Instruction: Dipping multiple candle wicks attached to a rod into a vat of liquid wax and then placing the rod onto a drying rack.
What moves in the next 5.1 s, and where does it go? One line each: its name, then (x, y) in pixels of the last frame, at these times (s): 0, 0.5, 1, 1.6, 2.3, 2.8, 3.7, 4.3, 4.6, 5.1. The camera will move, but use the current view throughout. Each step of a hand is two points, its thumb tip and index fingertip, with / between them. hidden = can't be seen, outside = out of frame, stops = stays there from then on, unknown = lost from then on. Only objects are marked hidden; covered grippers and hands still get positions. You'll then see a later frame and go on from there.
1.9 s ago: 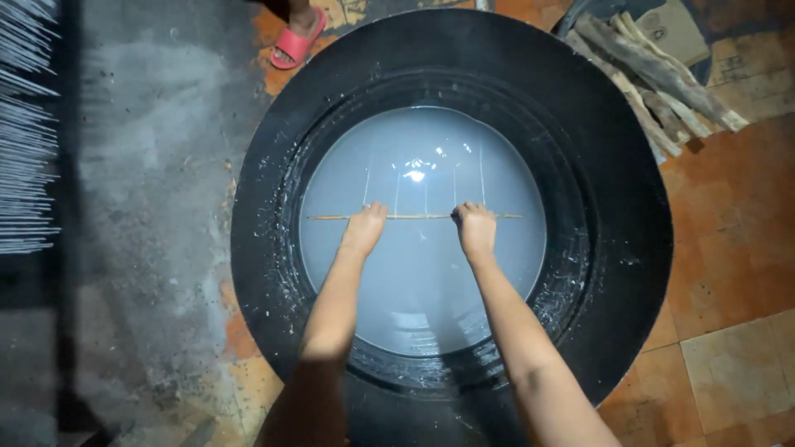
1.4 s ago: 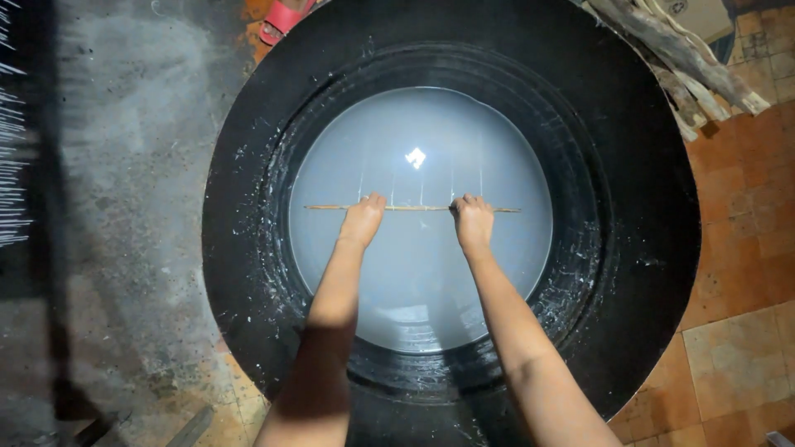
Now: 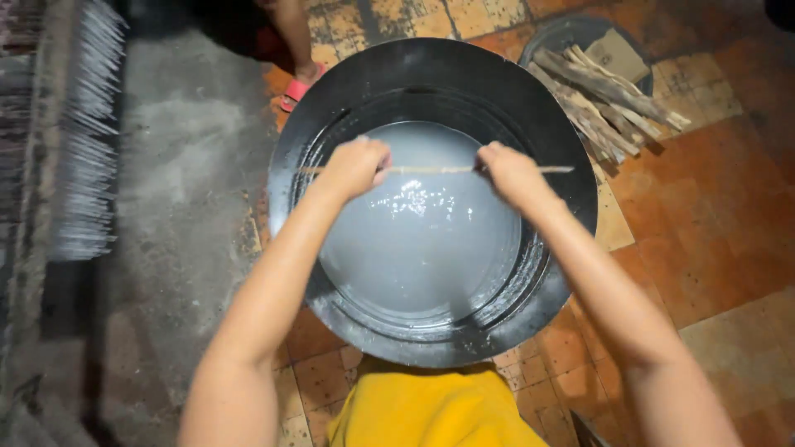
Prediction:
wooden rod with five wicks: (432, 169) (451, 159) (412, 125) (399, 210) (399, 232) (406, 190) (421, 189) (413, 241) (405, 245) (405, 242)
left hand: (383, 173)/(382, 165) (440, 169)/(437, 160) (412, 130)/(408, 128) (393, 207)/(393, 211) (395, 230)/(393, 230) (404, 191)/(396, 187) (418, 192)/(410, 184) (407, 239)/(405, 236) (399, 246)/(397, 244) (397, 242)/(397, 241)
right hand: (483, 167)/(483, 167) (520, 167)/(525, 156) (458, 125)/(465, 117) (427, 213)/(430, 209) (429, 233)/(431, 231) (451, 197)/(454, 188) (491, 196)/(489, 189) (449, 236)/(451, 233) (437, 244)/(442, 241) (436, 242)/(442, 237)

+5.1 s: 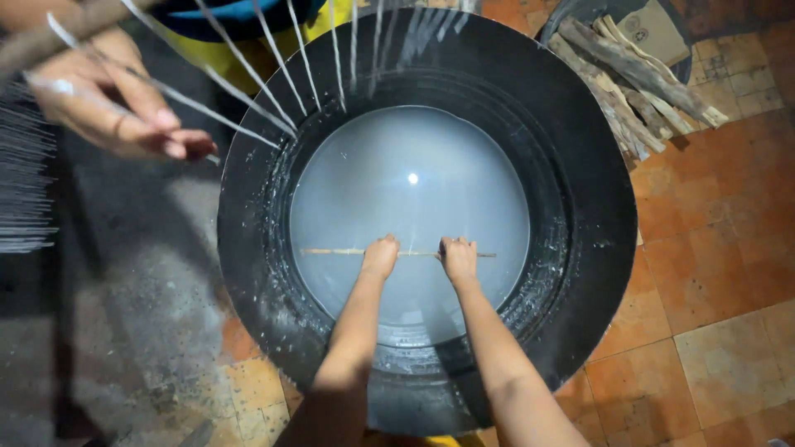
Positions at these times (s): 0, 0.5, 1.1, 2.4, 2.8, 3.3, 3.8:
wooden rod with five wicks: (401, 253) (427, 224) (530, 338) outside outside outside outside
left hand: (393, 251)/(392, 250) (419, 217)/(410, 216) (502, 326)/(487, 329) outside outside outside outside
right hand: (437, 256)/(445, 252) (504, 236)/(514, 227) (622, 380)/(637, 367) outside outside outside outside

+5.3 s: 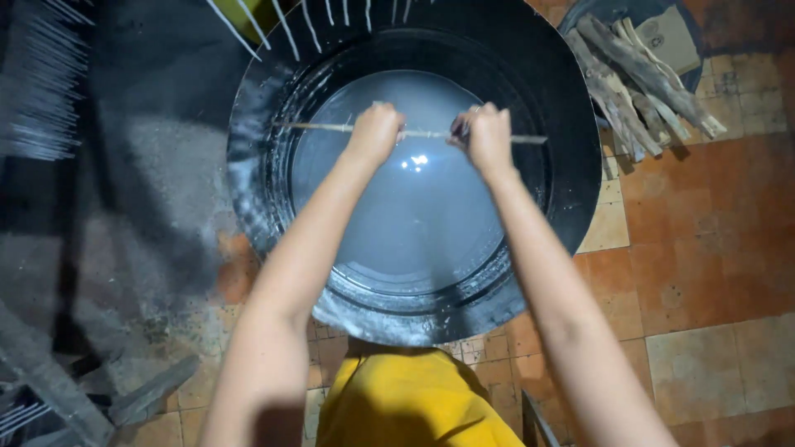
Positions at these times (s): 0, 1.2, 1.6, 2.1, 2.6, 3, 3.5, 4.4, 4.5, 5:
wooden rod with five wicks: (412, 133) (421, 162) (433, 162) (435, 240) (408, 277) (416, 295) (419, 284) (405, 169) (403, 177) (395, 198)
left hand: (398, 137)/(396, 132) (401, 164)/(393, 165) (422, 169)/(409, 159) (412, 237)/(400, 227) (397, 280)/(386, 274) (411, 307)/(404, 298) (421, 300)/(418, 292) (394, 174)/(394, 171) (395, 181)/(393, 179) (386, 201)/(385, 200)
right hand: (450, 141)/(455, 132) (449, 162)/(455, 160) (512, 183)/(512, 177) (606, 288)/(612, 237) (598, 316)/(601, 296) (576, 332)/(592, 303) (537, 309)/(538, 297) (449, 172)/(453, 167) (442, 177)/(447, 176) (430, 203)/(433, 198)

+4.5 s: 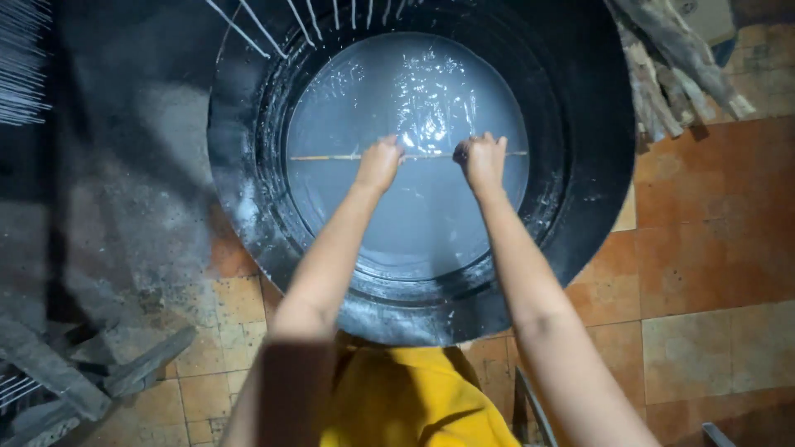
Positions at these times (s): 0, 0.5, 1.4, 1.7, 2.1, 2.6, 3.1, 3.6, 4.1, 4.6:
wooden rod with five wicks: (410, 155) (400, 177) (403, 150) (422, 151) (479, 225) (490, 293) (474, 313) (487, 335) (471, 360) (437, 292)
left hand: (401, 160)/(399, 158) (390, 179)/(389, 178) (392, 155)/(388, 153) (407, 151)/(398, 147) (444, 210)/(432, 206) (464, 297)/(455, 251) (405, 309)/(398, 279) (271, 337)/(270, 302) (442, 368)/(437, 356) (419, 292)/(410, 284)
right hand: (453, 157)/(459, 156) (437, 182)/(441, 178) (455, 153)/(458, 151) (518, 168)/(523, 159) (590, 277)/(610, 249) (626, 336)/(639, 324) (607, 346)/(616, 334) (609, 350)/(610, 338) (577, 391)/(575, 372) (522, 315)/(513, 307)

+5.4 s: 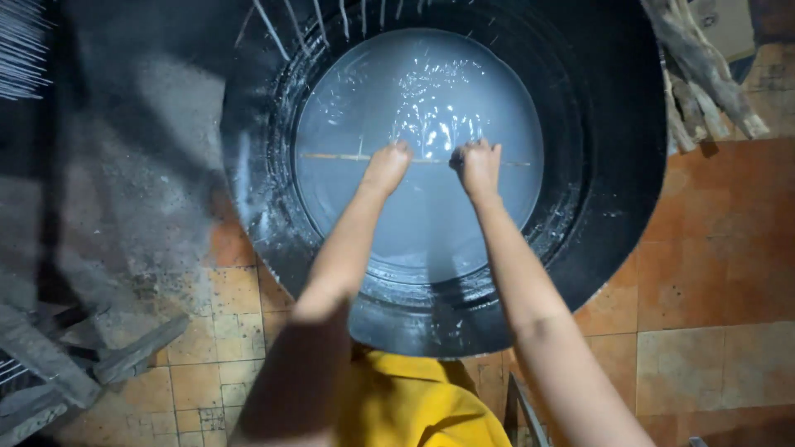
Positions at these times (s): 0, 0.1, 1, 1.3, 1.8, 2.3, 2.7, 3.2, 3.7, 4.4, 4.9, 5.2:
wooden rod with five wicks: (416, 160) (413, 166) (412, 162) (429, 136) (483, 166) (510, 285) (180, 434) outside outside outside outside outside
left hand: (402, 157)/(403, 159) (400, 164)/(401, 165) (401, 164)/(399, 156) (415, 136)/(414, 124) (467, 155)/(449, 145) (470, 209)/(443, 205) (167, 402)/(96, 407) outside outside outside outside outside
right hand: (450, 165)/(456, 161) (446, 171)/(451, 166) (447, 168)/(451, 166) (488, 147)/(493, 145) (619, 202)/(634, 200) (733, 381)/outside outside outside outside outside outside outside

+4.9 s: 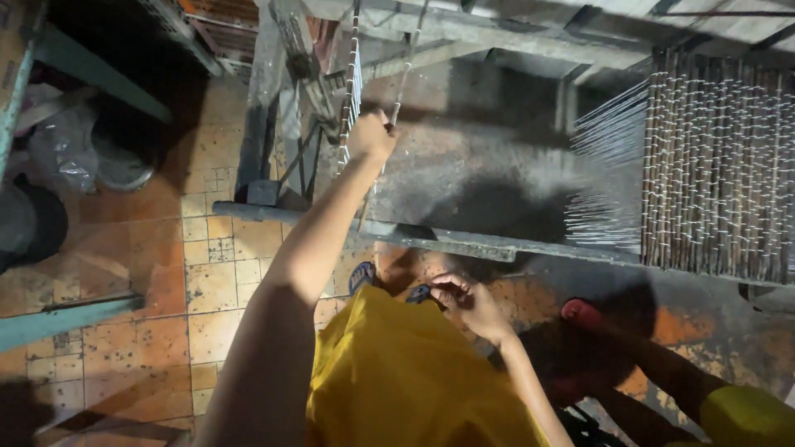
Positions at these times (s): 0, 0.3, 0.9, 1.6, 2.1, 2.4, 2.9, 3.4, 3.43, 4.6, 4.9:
wooden rod with five wicks: (393, 118) (379, 119) (369, 125) (373, 119) (374, 114) (374, 114) (374, 114) (374, 114) (374, 114) hidden hidden
wooden rod with many wicks: hidden hidden hidden hidden hidden hidden (629, 157) (623, 156) (625, 150) (792, 315) outside
left hand: (394, 132)/(385, 131) (383, 131)/(375, 130) (376, 128)/(365, 131) (376, 125)/(365, 122) (485, 152)/(482, 155) (597, 195)/(593, 192) (643, 196)/(623, 192) (625, 186)/(611, 177) (625, 185)/(610, 175) (776, 320)/outside outside
right hand: (432, 292)/(429, 281) (426, 285)/(422, 277) (411, 281)/(408, 272) (405, 284)/(404, 270) (519, 276)/(520, 268) (615, 250)/(626, 245) (635, 244)/(674, 227) (653, 247)/(674, 226) (654, 247)/(675, 227) (548, 432)/(569, 417) outside

